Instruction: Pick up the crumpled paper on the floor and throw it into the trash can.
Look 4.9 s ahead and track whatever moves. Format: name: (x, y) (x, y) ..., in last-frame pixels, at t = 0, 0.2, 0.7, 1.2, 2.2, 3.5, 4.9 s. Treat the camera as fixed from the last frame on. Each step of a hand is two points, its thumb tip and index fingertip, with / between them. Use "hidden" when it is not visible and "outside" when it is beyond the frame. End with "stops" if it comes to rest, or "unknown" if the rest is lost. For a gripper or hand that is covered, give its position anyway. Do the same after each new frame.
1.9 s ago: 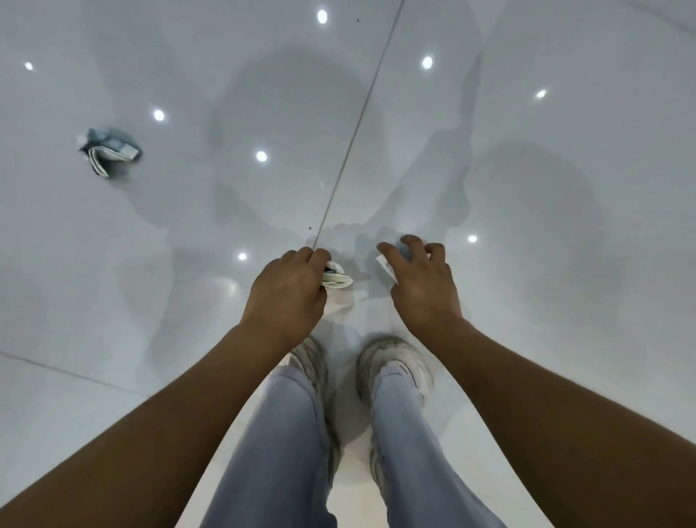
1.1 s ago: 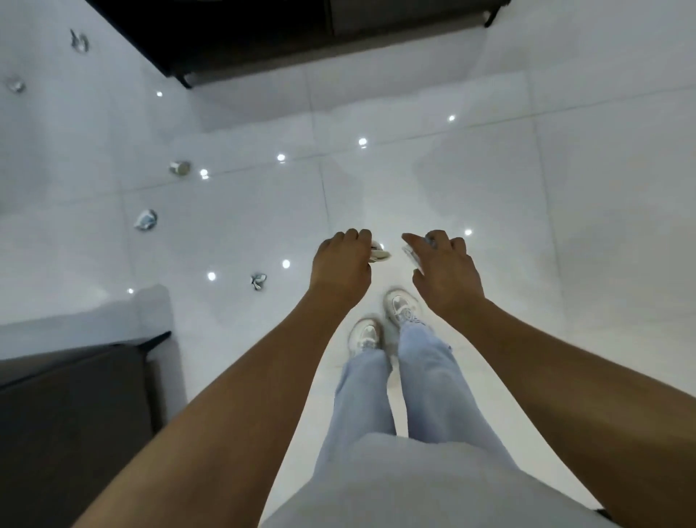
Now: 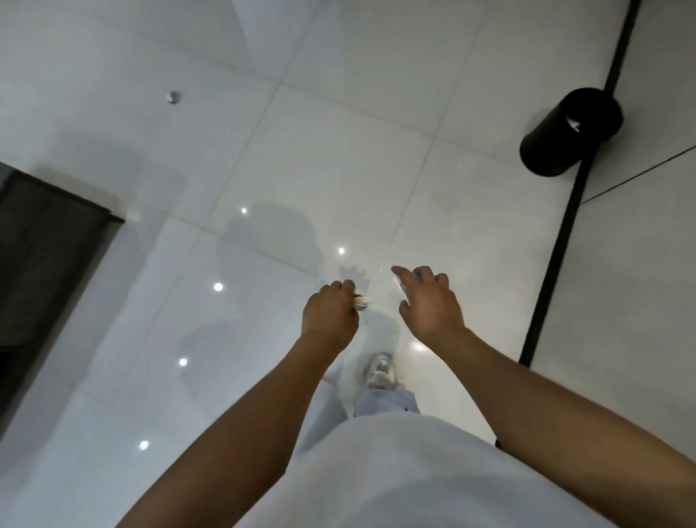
crumpled white and green paper cup: (361, 300) (418, 255) (524, 105) (634, 34) (629, 53) hidden hidden
crumpled blue and white paper cup: (402, 286) (460, 251) (559, 112) (662, 52) (642, 64) hidden hidden
left hand: (348, 303)/(349, 290) (406, 254)/(409, 243) (516, 100)/(517, 96) (627, 30)/(626, 26) (626, 49)/(625, 47) (641, 17)/(624, 18) (248, 325)/(240, 336)
right hand: (410, 297)/(396, 262) (469, 264)/(458, 230) (563, 121)/(563, 92) (660, 59)/(665, 35) (642, 76)/(648, 65) (670, 9)/outside (247, 277)/(219, 290)

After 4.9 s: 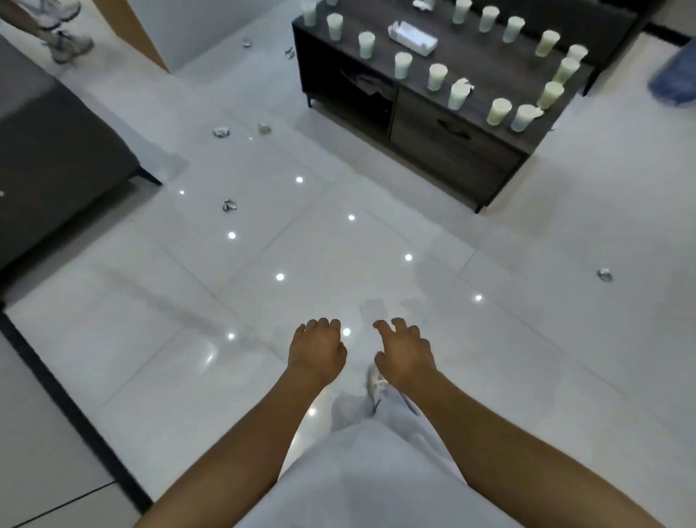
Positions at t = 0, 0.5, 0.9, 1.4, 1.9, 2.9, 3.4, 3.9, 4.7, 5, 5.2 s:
crumpled blue and white paper cup: (229, 206) (229, 206) (229, 206) (229, 206) (229, 206) (218, 198) (186, 137) (159, 104) (184, 106) (197, 125) (200, 128)
left hand: (339, 339)/(334, 326) (268, 227)/(264, 226) (181, 155)/(180, 157) (140, 92)/(139, 99) (151, 119)/(150, 124) (205, 193)/(206, 190) (183, 138)/(187, 131) (150, 102)/(157, 101) (179, 105)/(182, 103) (193, 124)/(195, 122) (197, 126)/(199, 125)
right hand: (381, 347)/(376, 318) (307, 219)/(297, 204) (218, 147)/(215, 136) (186, 91)/(182, 87) (189, 118)/(188, 116) (220, 196)/(215, 192) (182, 135)/(181, 126) (172, 96)/(174, 90) (207, 110)/(209, 105) (216, 136)/(217, 127) (219, 137)/(218, 131)

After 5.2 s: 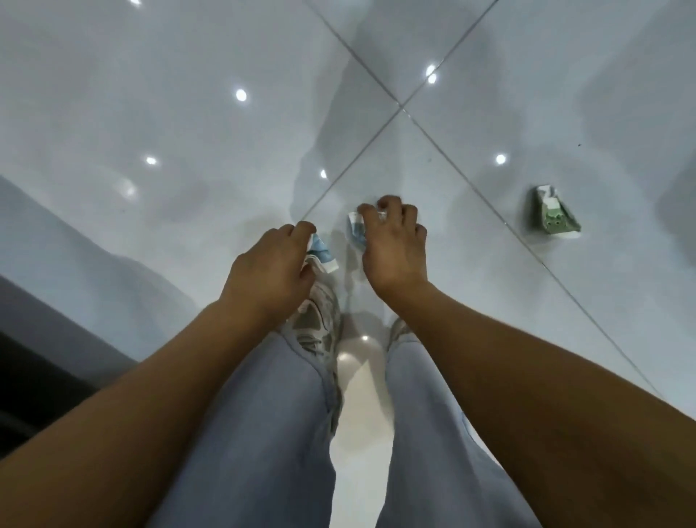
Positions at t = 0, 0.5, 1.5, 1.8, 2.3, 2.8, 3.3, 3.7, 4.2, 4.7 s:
crumpled blue and white paper cup: (320, 254) hidden hidden hidden hidden hidden outside outside outside outside
crumpled blue and white paper cup: (362, 226) (575, 402) hidden hidden hidden outside outside outside outside outside
left hand: (313, 259)/(313, 231) outside/(404, 422) unknown
right hand: (378, 248)/(367, 207) (585, 471)/(595, 294) unknown

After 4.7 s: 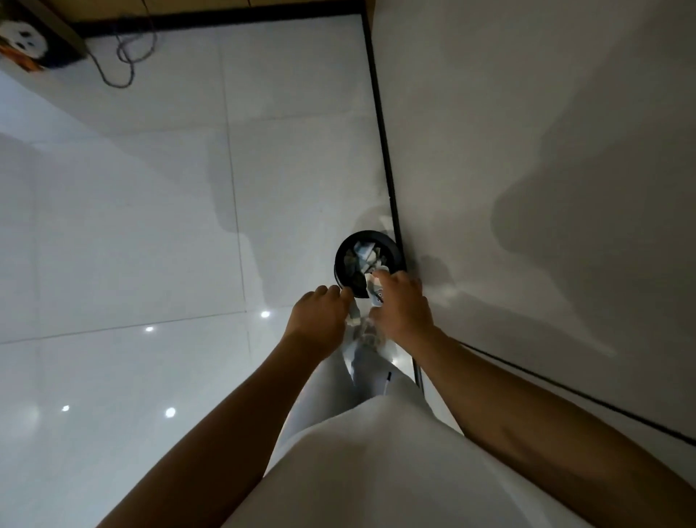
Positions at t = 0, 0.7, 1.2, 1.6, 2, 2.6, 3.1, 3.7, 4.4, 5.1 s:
crumpled blue and white paper cup: (352, 311) (343, 274) hidden hidden hidden hidden hidden hidden hidden hidden
crumpled blue and white paper cup: (375, 286) (375, 253) hidden hidden hidden hidden hidden hidden hidden hidden
left hand: (338, 314)/(346, 286) (337, 275)/(338, 263) (365, 267)/(362, 250) (304, 303)/(296, 282) (227, 457)/(206, 437) outside outside outside outside outside
right hand: (374, 305)/(375, 268) (371, 271)/(376, 254) (382, 290)/(385, 274) (326, 303)/(320, 277) (245, 427)/(219, 405) outside outside outside outside outside

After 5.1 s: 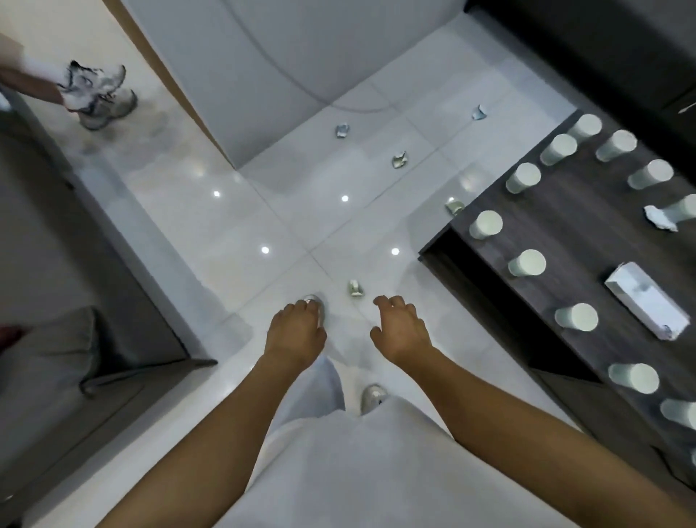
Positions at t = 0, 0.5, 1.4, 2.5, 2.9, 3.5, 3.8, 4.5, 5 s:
crumpled green and white paper cup: (356, 288) (356, 288) (355, 289) (348, 212) (390, 147) (420, 144) (424, 164) (427, 169) (445, 101)
crumpled light green paper cup: (455, 206) (455, 206) (455, 206) (455, 206) (455, 206) (455, 206) (455, 206) (447, 193) (461, 117)
left hand: (319, 322)/(316, 301) (312, 241)/(313, 232) (327, 281)/(328, 276) (347, 200)/(354, 196) (385, 142)/(388, 137) (417, 139)/(422, 133) (422, 161)/(428, 156) (423, 165)/(432, 162) (440, 94)/(453, 88)
right hand: (380, 325)/(378, 298) (362, 253)/(371, 243) (353, 294)/(362, 285) (354, 205)/(362, 182) (411, 163)/(423, 145) (448, 169)/(459, 163) (448, 191)/(460, 184) (440, 195)/(449, 189) (451, 121)/(465, 110)

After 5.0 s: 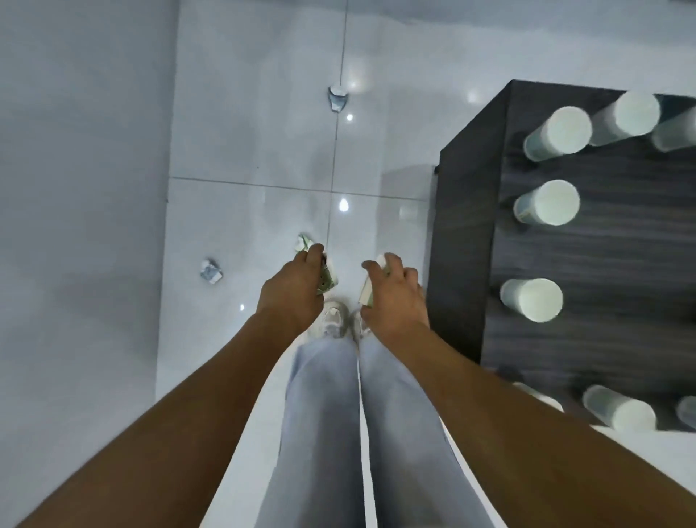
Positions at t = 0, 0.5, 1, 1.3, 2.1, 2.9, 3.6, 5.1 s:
crumpled green and white paper cup: (326, 275) (382, 504) outside outside outside outside outside outside
crumpled light green paper cup: (372, 282) (442, 480) outside outside outside outside outside outside
left hand: (313, 290)/(321, 250) (341, 512)/(395, 447) outside outside outside outside outside outside
right hand: (363, 304)/(365, 260) outside/(452, 454) outside outside outside outside outside outside

